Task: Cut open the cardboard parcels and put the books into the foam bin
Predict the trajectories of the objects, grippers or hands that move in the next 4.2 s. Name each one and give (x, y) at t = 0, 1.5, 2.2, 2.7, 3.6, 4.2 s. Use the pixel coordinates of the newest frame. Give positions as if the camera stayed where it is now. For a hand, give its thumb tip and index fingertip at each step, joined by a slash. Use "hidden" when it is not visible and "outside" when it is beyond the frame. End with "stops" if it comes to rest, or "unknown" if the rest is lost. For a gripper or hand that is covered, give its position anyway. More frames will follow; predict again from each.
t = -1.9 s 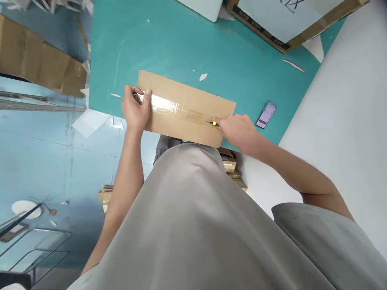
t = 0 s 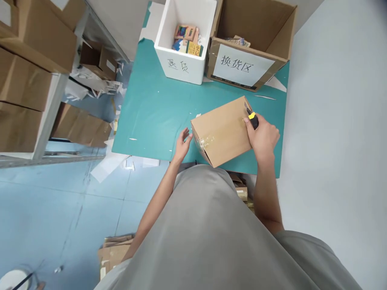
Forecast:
brown cardboard parcel: (223, 131) (227, 131) (224, 134) (191, 136) stops
black and yellow utility knife: (253, 119) (210, 161) (283, 132) (253, 142) (252, 132) (253, 144)
left hand: (193, 133)/(191, 127) (199, 132)/(194, 120) (189, 139)/(184, 126) (175, 132)/(160, 113) (180, 133)/(163, 113) (181, 134)/(161, 115)
right hand: (246, 119)/(255, 116) (211, 164)/(210, 151) (271, 133)/(270, 129) (234, 146)/(233, 141) (234, 141)/(236, 133) (239, 153)/(240, 146)

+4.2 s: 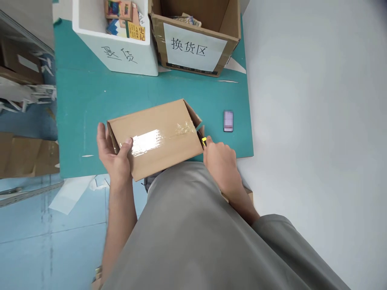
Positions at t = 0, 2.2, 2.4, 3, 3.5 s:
brown cardboard parcel: (155, 139) (147, 134) (163, 141) (156, 135) (153, 131)
black and yellow utility knife: (205, 143) (216, 145) stops
left hand: (135, 142)/(102, 122) (82, 146)/(79, 148) (113, 149)/(104, 148) (119, 167)/(93, 158) (120, 164)/(97, 154)
right hand: (207, 147)/(209, 138) (191, 125)/(188, 123) (195, 127)/(193, 121) (192, 93)/(192, 94) (179, 83)/(181, 94)

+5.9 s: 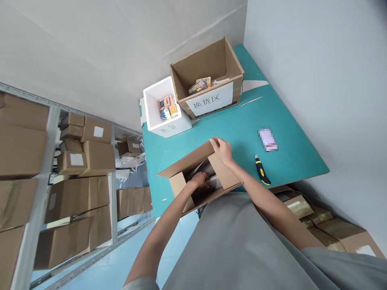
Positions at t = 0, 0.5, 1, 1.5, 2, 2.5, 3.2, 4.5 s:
brown cardboard parcel: (198, 177) (201, 184) outside stops
pink and white book: (209, 182) (200, 188) (118, 236) (86, 210) (78, 224) (129, 185) (141, 177) (190, 244)
left hand: (213, 184)/(209, 180) (187, 196)/(182, 192) (91, 263)/(83, 262) (57, 283)/(96, 218) (142, 243)/(121, 220) (114, 243)/(127, 202) (178, 221)/(158, 208) (88, 217)/(104, 184)
right hand: (211, 140)/(213, 145) (212, 141)/(214, 147) (210, 147)/(188, 156) (138, 244)/(145, 163) (126, 267)/(114, 207) (166, 211)/(154, 179) (155, 214)/(148, 189) (168, 182)/(157, 186)

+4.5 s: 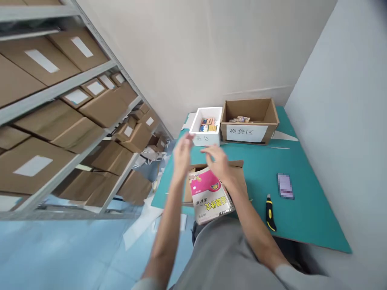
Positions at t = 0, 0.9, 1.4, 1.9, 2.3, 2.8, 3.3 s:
pink and white book: (211, 195) (220, 193) (228, 192) stops
left hand: (184, 140)/(187, 134) (218, 199)/(221, 187) (225, 199)/(229, 195) (239, 202)/(239, 197) (238, 196)/(245, 197) unknown
right hand: (215, 151)/(207, 151) (227, 191)/(223, 190) (237, 191)/(241, 173) (240, 188)/(247, 174) (248, 186)/(248, 182) stops

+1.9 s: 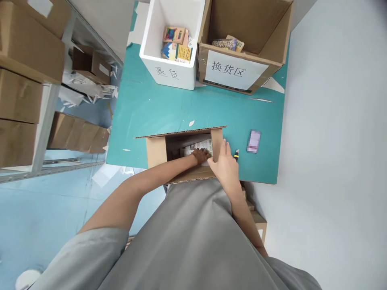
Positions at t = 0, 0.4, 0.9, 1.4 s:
pink and white book: (197, 149) (198, 150) (197, 154) (196, 159)
right hand: (212, 156)/(223, 139) (223, 154)/(223, 148) stops

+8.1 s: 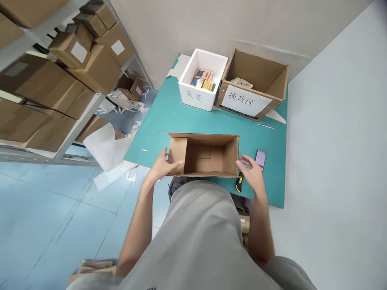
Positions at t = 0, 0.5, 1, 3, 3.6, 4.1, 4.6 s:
brown cardboard parcel: (203, 155) (205, 153) (204, 156) (197, 141) (186, 142) (182, 149) (176, 147)
left hand: (181, 161)/(169, 148) (166, 163)/(159, 149) (174, 174)/(173, 171) (175, 165)/(177, 166) (161, 152)/(153, 151) (155, 155)/(152, 156) (158, 163)/(162, 159)
right hand: (237, 162)/(240, 156) (243, 163)/(248, 158) (232, 170)/(232, 166) (227, 165)/(225, 170) (207, 153)/(207, 146) (194, 162)/(197, 158) (172, 184)/(177, 181)

